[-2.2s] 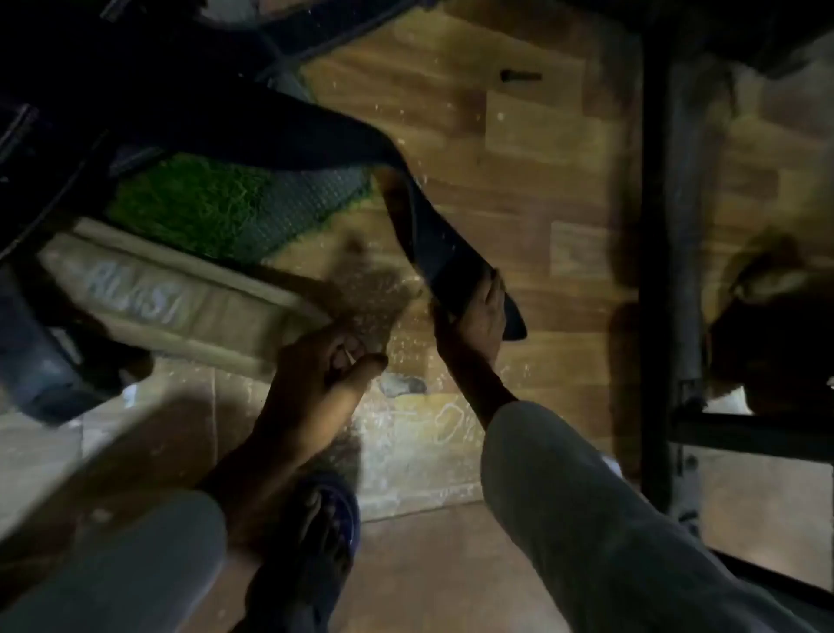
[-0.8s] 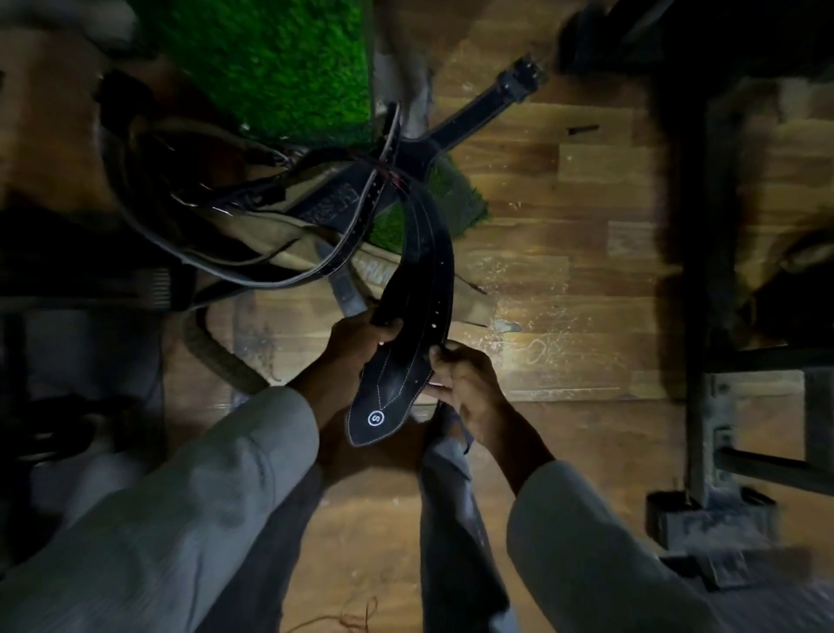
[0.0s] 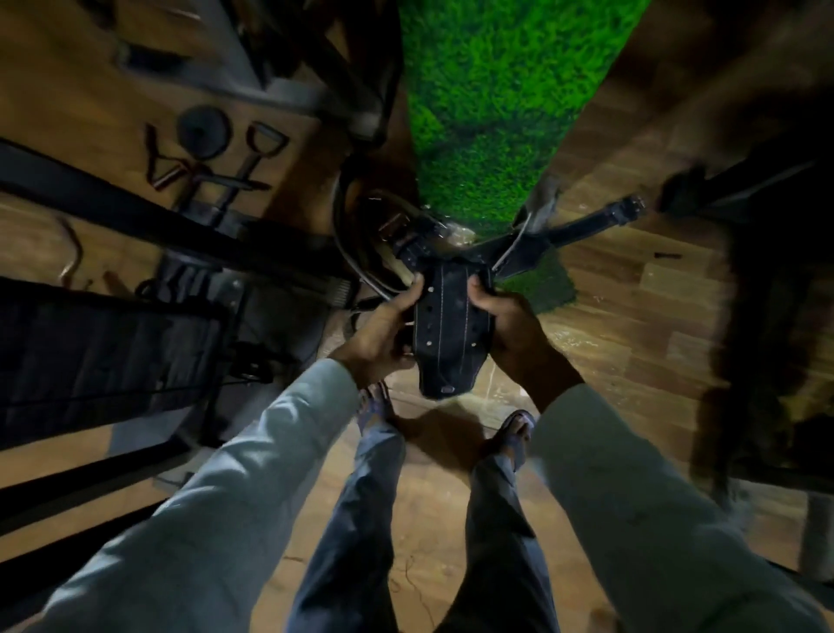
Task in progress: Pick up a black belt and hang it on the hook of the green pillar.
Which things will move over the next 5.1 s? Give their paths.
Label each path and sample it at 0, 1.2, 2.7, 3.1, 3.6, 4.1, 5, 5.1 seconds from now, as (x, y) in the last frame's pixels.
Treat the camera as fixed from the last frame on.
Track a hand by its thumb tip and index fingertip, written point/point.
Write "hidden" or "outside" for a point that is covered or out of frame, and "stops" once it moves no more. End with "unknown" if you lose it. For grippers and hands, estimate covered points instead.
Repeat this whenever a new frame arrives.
wide black USI belt: (452, 294) (448, 334) (461, 291) (493, 289) (455, 358) (447, 461) (449, 567) (452, 595)
left hand: (426, 280)/(444, 308) (450, 242)/(467, 275) outside/(511, 70) (480, 260)/(509, 217) outside (632, 228)/(523, 130) unknown
right hand: (466, 283)/(452, 289) (456, 353)/(463, 315) (530, 256)/(484, 234) (590, 109)/(560, 149) (542, 248)/(531, 220) unknown

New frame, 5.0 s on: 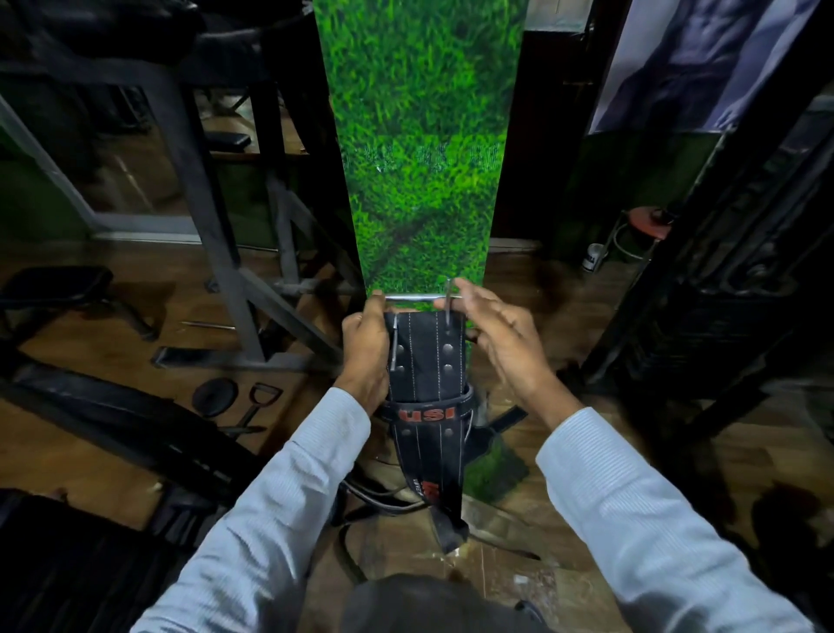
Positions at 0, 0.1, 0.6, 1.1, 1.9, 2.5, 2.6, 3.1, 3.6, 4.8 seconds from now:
wide black USI belt: (431, 463) (433, 465) (422, 455) (442, 386) (515, 214) (545, 133) (554, 140) (549, 147) (525, 187) (515, 358)
left hand: (380, 293)/(398, 314) (387, 292)/(407, 315) (381, 274)/(419, 297) (434, 199)/(401, 204) outside outside outside outside outside/(573, 9) (476, 496)/(468, 491)
right hand: (459, 296)/(441, 307) (473, 282)/(446, 312) (434, 346)/(459, 289) (457, 237)/(472, 186) outside outside outside outside outside (481, 478)/(492, 485)

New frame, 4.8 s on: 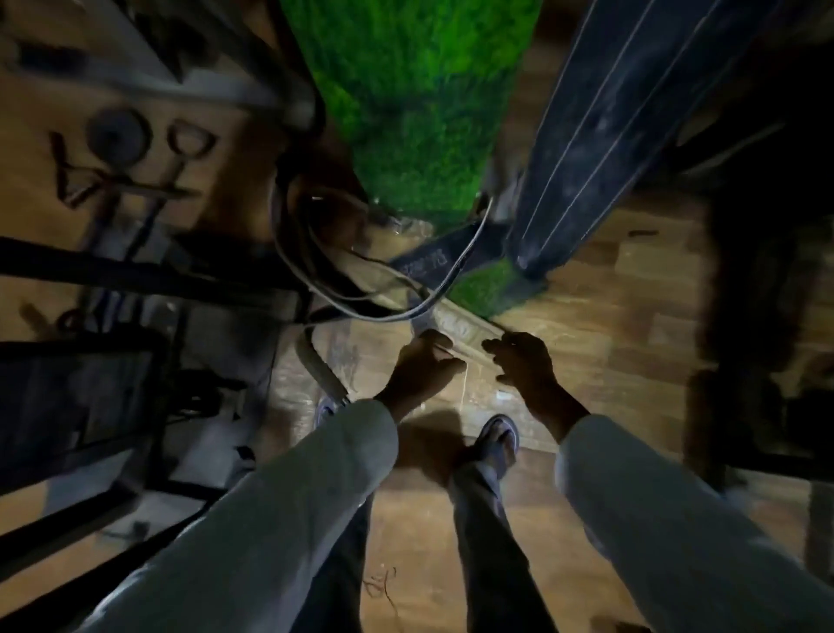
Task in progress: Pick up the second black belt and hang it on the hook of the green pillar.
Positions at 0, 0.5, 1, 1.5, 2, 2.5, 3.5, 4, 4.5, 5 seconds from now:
black white-stitched Xtenstar belt: (300, 271) (300, 271) (300, 271) (307, 294) (305, 287) (315, 297) (296, 235) (332, 187) (346, 206) (383, 296)
left hand: (463, 370)/(453, 356) (404, 367)/(403, 363) (421, 338)/(419, 337) (392, 332)/(404, 348) (377, 316)/(388, 335) (355, 363)/(342, 361) (40, 455)/(196, 498) (117, 294)/(197, 234) unknown
right hand: (479, 341)/(494, 343) (418, 340)/(418, 337) (441, 298)/(442, 293) (431, 359)/(421, 357) (417, 344)/(420, 350) (386, 411)/(399, 434) (60, 388)/(102, 386) (155, 422)/(192, 412) (218, 353)/(274, 257) unknown

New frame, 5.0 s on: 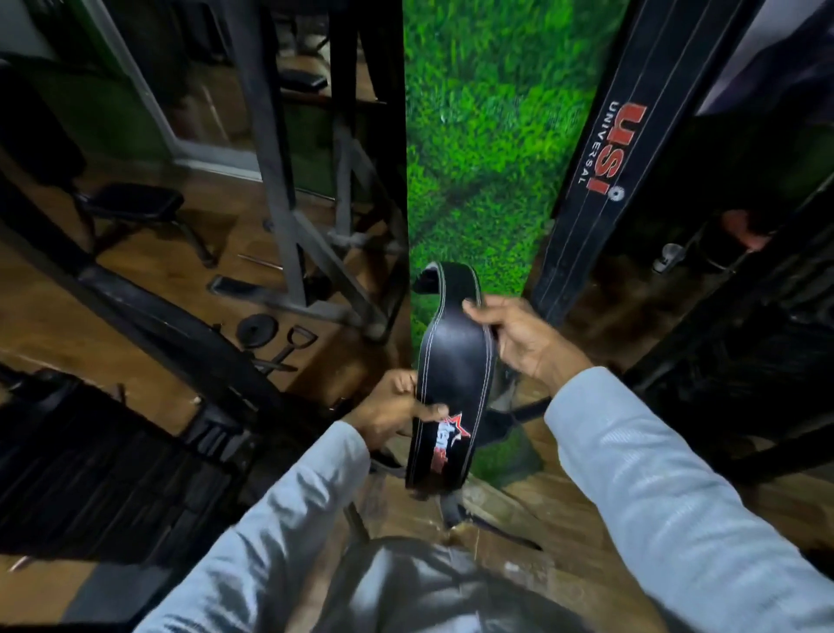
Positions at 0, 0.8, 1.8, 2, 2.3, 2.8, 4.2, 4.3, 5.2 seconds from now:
black white-stitched Xtenstar belt: (451, 405) (437, 424) (416, 412) (424, 412) (432, 407) (435, 401) (480, 275) (489, 257) (590, 43)
left hand: (446, 417)/(448, 402) (451, 380)/(444, 377) (461, 282)/(440, 286) (464, 281)/(460, 274) (474, 276)/(472, 270) (487, 273)/(480, 273) outside outside outside
right hand: (456, 307)/(457, 305) (461, 304)/(458, 302) (518, 185)/(480, 217) (528, 187)/(503, 202) (483, 157)/(461, 190) (483, 200)/(491, 161) outside outside outside

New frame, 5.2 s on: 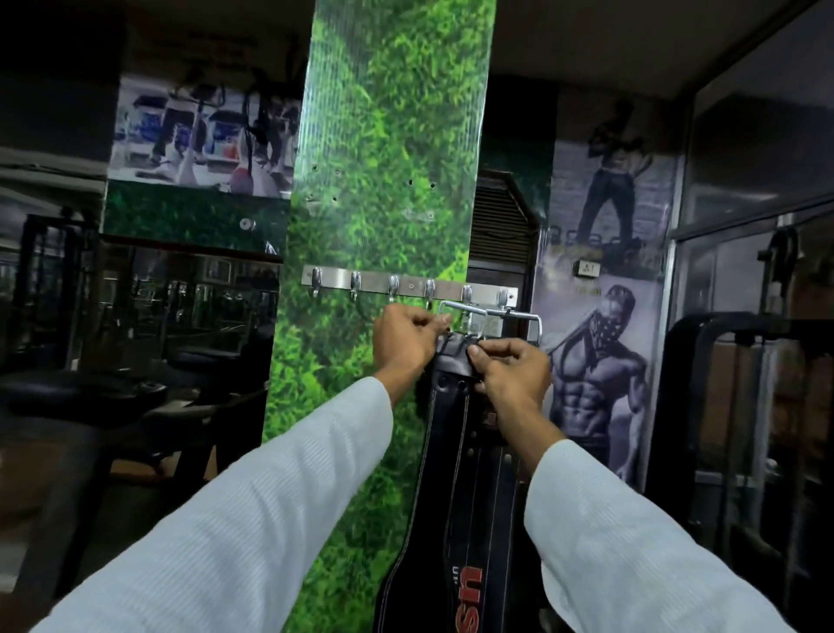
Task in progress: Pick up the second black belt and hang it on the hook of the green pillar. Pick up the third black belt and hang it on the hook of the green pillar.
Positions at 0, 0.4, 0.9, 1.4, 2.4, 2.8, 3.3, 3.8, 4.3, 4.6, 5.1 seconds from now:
black white-stitched Xtenstar belt: (421, 561) (446, 548) (448, 588) outside hidden hidden hidden hidden outside stops
left hand: (451, 315)/(443, 326) (462, 305)/(438, 319) (449, 343)/(442, 355) (424, 509)/(417, 509) outside outside outside outside outside outside outside
right hand: (468, 349)/(480, 350) (474, 331)/(486, 334) (483, 351)/(480, 352) (448, 513)/(446, 521) outside outside outside outside unknown

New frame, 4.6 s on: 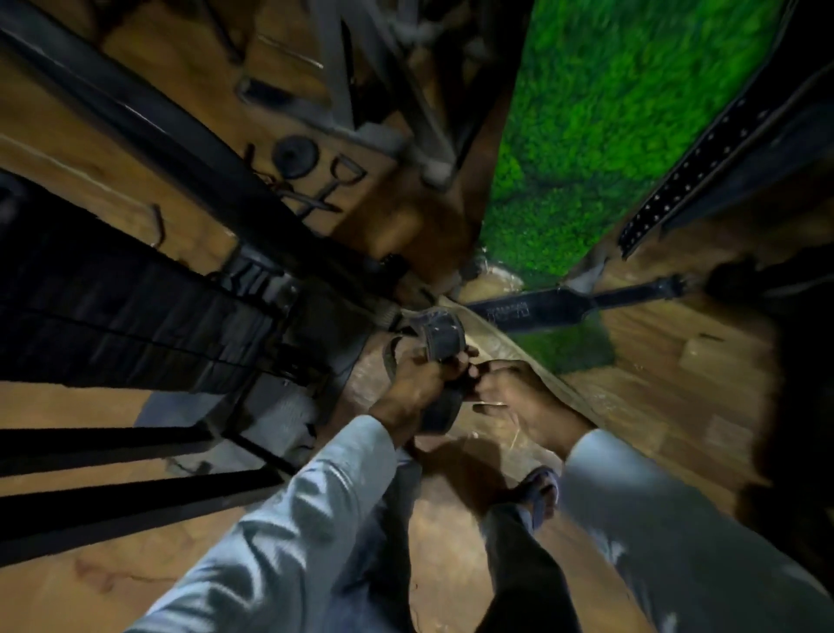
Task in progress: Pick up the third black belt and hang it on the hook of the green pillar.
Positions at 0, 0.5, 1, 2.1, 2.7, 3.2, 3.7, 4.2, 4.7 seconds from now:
worn black Xtenstar belt: (440, 333) (496, 261) (589, 145) (697, 26) (610, 132) (565, 236) (512, 314) (535, 273) (586, 319)
left hand: (466, 367)/(471, 360) (526, 279)/(532, 306) outside/(619, 21) outside outside outside outside outside unknown
right hand: (479, 388)/(469, 385) (487, 214)/(464, 220) (649, 144)/(597, 156) outside/(707, 100) outside/(706, 38) unknown

